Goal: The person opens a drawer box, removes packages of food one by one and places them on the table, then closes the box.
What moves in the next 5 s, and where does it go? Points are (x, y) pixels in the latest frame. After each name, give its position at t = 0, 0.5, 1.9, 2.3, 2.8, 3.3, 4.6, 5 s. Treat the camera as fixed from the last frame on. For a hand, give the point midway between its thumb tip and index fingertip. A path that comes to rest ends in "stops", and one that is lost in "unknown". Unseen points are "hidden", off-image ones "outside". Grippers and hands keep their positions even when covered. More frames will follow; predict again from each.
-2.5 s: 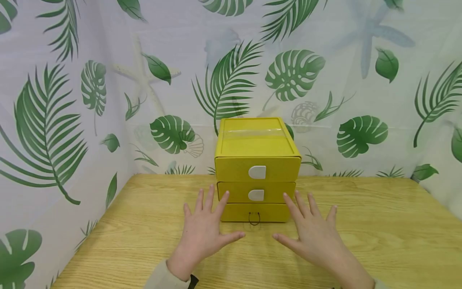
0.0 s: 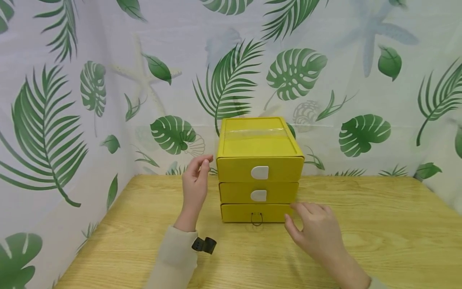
yellow top drawer with white handle: (260, 169) (260, 169) (260, 168) (260, 169) (261, 169) (261, 170) (262, 176) (262, 179)
right hand: (291, 206) (291, 205) (261, 172) (259, 171) (260, 169) (260, 170) (262, 180) (263, 185)

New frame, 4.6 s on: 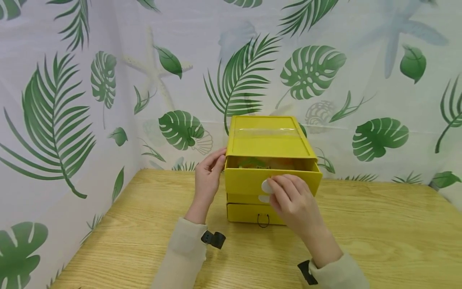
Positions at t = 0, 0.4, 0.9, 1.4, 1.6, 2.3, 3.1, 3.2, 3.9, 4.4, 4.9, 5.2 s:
yellow top drawer with white handle: (272, 177) (273, 181) (274, 187) (275, 194) (276, 196) (276, 203) (277, 206) (277, 207) (276, 211) stops
right hand: (273, 182) (275, 186) (276, 196) (277, 203) (277, 205) (277, 213) (277, 217) (278, 218) (275, 224) (275, 224) (284, 209) (289, 196)

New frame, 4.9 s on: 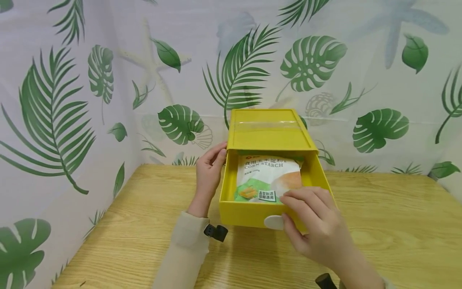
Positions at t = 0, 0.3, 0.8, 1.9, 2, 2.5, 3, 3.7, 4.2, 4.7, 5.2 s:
green and white corn starch bag: (269, 179) (269, 179) (269, 179) (269, 179) (269, 179) (267, 179) (262, 179) (260, 179) (259, 177) (261, 176) (265, 173)
right hand: (285, 202) (291, 189) (293, 177) (294, 181) (294, 183) (292, 183) (288, 182) (283, 180) (281, 178) (277, 174) (283, 164)

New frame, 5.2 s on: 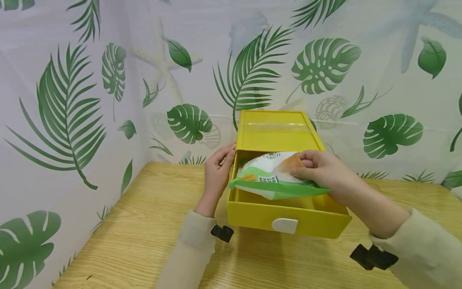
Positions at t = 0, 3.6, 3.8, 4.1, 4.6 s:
green and white corn starch bag: (276, 175) (362, 242) (360, 242) (358, 241) (353, 242)
right hand: (293, 167) (371, 232) unknown

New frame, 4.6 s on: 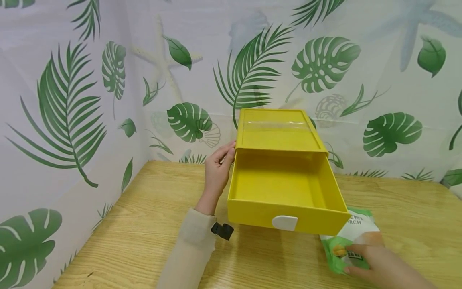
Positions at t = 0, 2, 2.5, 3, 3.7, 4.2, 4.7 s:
green and white corn starch bag: (352, 239) hidden hidden (347, 189) stops

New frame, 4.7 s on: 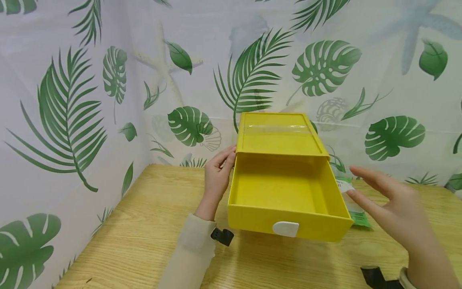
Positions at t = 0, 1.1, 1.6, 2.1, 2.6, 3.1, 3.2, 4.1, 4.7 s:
yellow top drawer with white handle: (287, 212) (287, 212) (287, 212) (287, 212) (287, 212) (288, 212) (288, 212) (288, 198) (288, 194)

